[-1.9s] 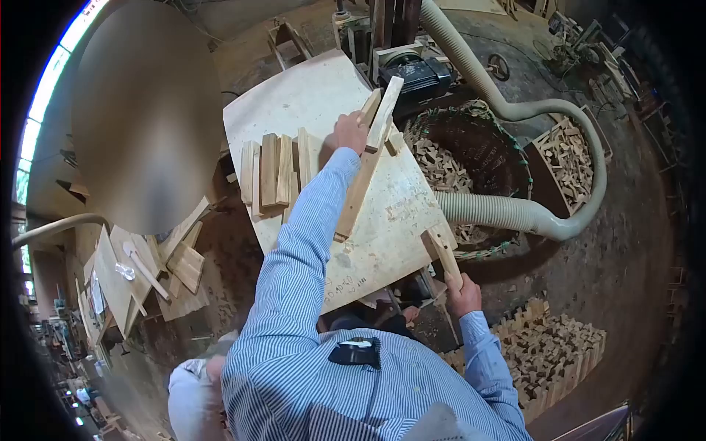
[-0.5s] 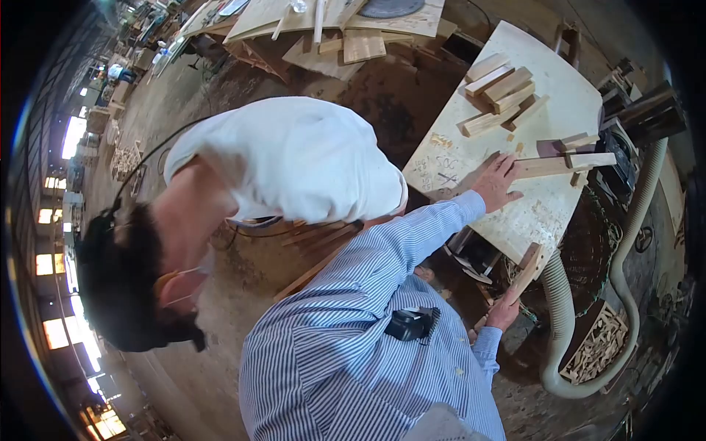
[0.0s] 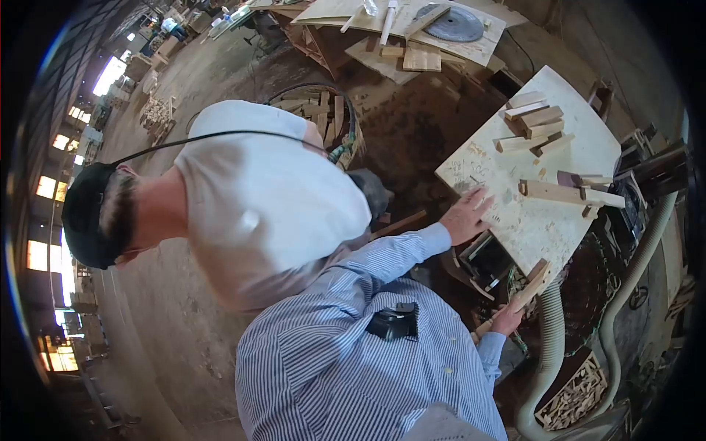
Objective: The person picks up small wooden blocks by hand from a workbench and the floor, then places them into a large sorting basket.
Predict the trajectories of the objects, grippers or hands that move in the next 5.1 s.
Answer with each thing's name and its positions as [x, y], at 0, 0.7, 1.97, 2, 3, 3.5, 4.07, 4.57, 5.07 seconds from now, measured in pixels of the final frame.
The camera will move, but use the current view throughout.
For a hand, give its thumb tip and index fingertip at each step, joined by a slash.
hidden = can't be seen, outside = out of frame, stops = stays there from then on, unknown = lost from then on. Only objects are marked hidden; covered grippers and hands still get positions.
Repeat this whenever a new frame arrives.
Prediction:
left hand: [490, 226]/[491, 199] [359, 267]/[351, 262] [333, 175]/[323, 173] [336, 179]/[325, 177] [357, 205]/[352, 201] [354, 222]/[348, 220] [356, 220]/[350, 217] [359, 220]/[353, 216] [293, 156]/[299, 154]
right hand: [518, 297]/[510, 301] [517, 294]/[512, 297] [512, 287]/[518, 305] [512, 287]/[517, 306] [514, 293]/[520, 308] [509, 282]/[512, 269] [509, 289]/[518, 279] [514, 291]/[519, 308] [514, 292]/[512, 305]

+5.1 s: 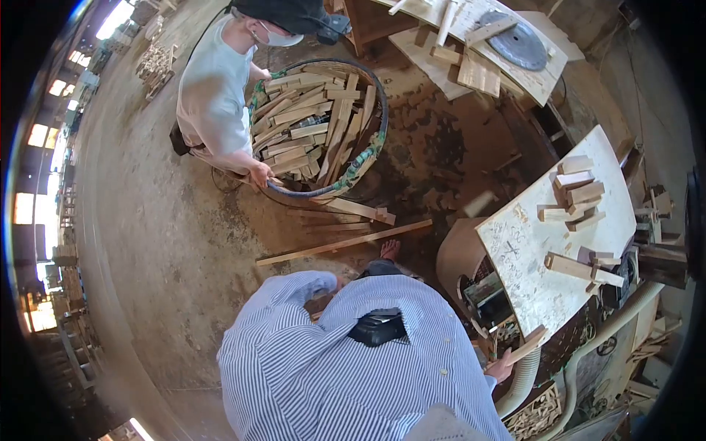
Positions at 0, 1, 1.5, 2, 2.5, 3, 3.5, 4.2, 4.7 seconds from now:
left hand: [318, 170]/[323, 165] [350, 279]/[346, 270] [342, 299]/[338, 290] [371, 286]/[368, 279] [365, 291]/[362, 282] [375, 257]/[372, 251] [367, 244]/[363, 241] [384, 235]/[381, 233] [372, 249]/[369, 245]

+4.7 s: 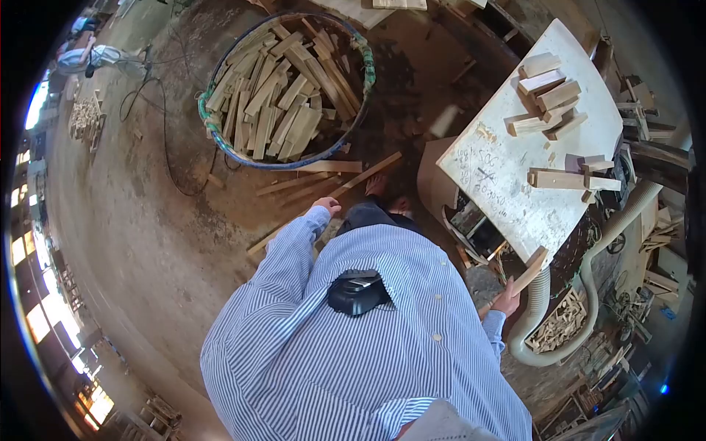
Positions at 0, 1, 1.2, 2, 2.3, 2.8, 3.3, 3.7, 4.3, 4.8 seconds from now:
longer brown wooden block: hidden hidden hidden hidden hidden hidden hidden hidden [336, 71] [350, 64]
left hand: [341, 207]/[337, 203] [348, 235]/[345, 231] [346, 244]/[341, 240] [342, 235]/[338, 230] [335, 233]/[330, 227] [341, 225]/[335, 218] [335, 228]/[329, 221] [351, 178]/[348, 175] [352, 81]/[339, 86] [351, 76]/[345, 72]

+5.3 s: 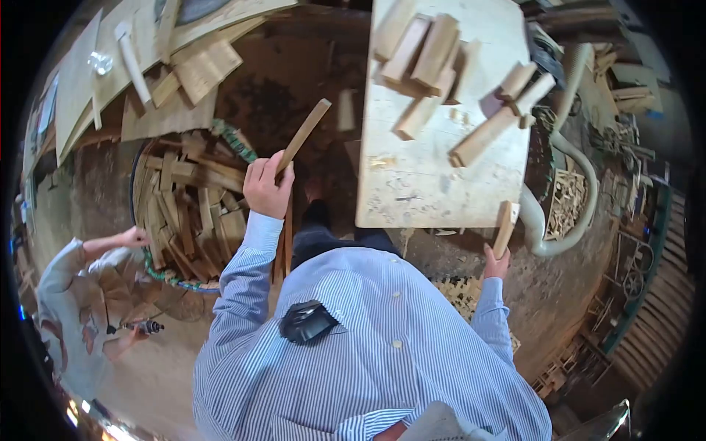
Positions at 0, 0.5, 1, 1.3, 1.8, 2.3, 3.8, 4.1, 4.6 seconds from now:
short pale wooden block: [418, 115] [423, 114] [435, 159] [423, 150] [414, 133] [404, 131] [311, 131] [308, 128] [305, 131]
longer brown wooden block: [300, 139] [378, 142] [377, 134] [399, 139] [399, 136] [395, 143] [297, 157] [291, 155] [289, 157]
left hand: [287, 165]/[282, 153] [358, 168]/[355, 156] [360, 163]/[356, 151] [382, 167]/[377, 154] [389, 166]/[387, 157] [387, 170]/[385, 146] [296, 171]/[305, 152] [290, 168]/[298, 151] [289, 167]/[296, 152]
right hand: [490, 246]/[502, 247] [422, 123]/[460, 106] [431, 177]/[451, 156] [415, 194]/[439, 160] [402, 180]/[434, 145] [398, 181]/[430, 143] [315, 197]/[327, 144] [305, 191]/[319, 138] [305, 189]/[317, 137]

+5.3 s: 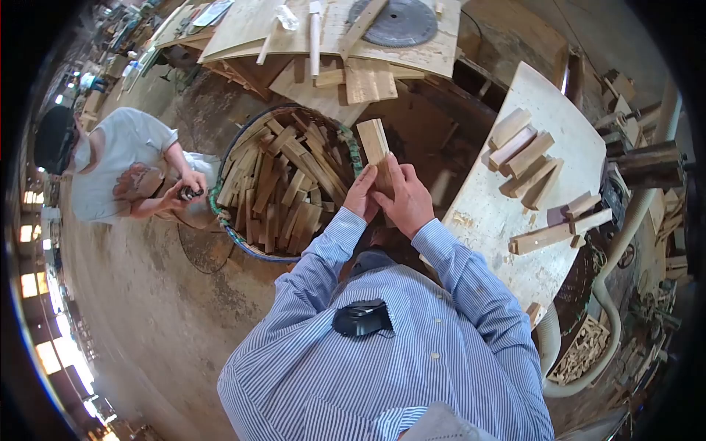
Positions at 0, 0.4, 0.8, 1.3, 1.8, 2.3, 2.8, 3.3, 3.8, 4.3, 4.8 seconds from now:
short pale wooden block: [374, 152] [355, 157] [332, 157] [311, 167] [371, 166] [436, 182] [412, 187] [421, 210] [417, 230] [409, 223] [411, 220]
longer brown wooden block: [384, 149] [344, 160] [321, 163] [306, 175] [361, 176] [425, 188] [403, 195] [415, 213] [411, 230] [402, 223] [386, 217]
left hand: [373, 167]/[383, 161] [348, 170]/[354, 165] [327, 171]/[332, 167] [313, 171]/[309, 171] [370, 179]/[368, 170] [430, 200]/[433, 189] [407, 206]/[411, 194] [421, 224]/[427, 213] [416, 242]/[422, 230] [411, 236]/[415, 222] [385, 224]/[392, 216]
right hand: [379, 195]/[393, 156] [364, 192]/[375, 167] [341, 190]/[351, 169] [375, 215]/[386, 188] [420, 231]/[436, 202] [428, 223]/[442, 200] [407, 227]/[420, 203] [418, 248]/[435, 220] [420, 265]/[433, 235] [414, 258]/[425, 230] [423, 247]/[428, 232]

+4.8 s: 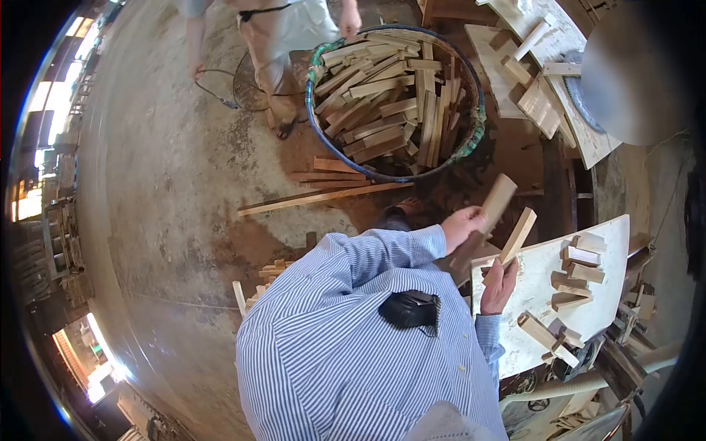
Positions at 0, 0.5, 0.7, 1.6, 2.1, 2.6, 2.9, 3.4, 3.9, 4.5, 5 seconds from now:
short pale wooden block: [517, 237] [503, 243] [500, 233] [528, 146] [500, 151] [377, 179] stops
longer brown wooden block: [490, 212] [417, 167] [408, 168] [511, 145] [485, 153] [371, 206] stops
left hand: [485, 216]/[490, 215] [418, 159]/[419, 161] [410, 160]/[410, 161] [501, 158]/[509, 158] [482, 164]/[486, 160] [399, 119]/[400, 108] [375, 166]/[381, 173] [392, 221]/[381, 212] [399, 220]/[390, 211] [401, 217]/[392, 207] [403, 218]/[396, 207]
right hand: [497, 262]/[504, 253] [487, 267]/[507, 254] [485, 261]/[506, 245] [514, 177]/[533, 168] [483, 180]/[499, 167] [486, 205]/[512, 181] [490, 259]/[509, 245] [492, 260]/[505, 252] [495, 260]/[507, 254] [496, 259]/[507, 253] [501, 281]/[519, 273]

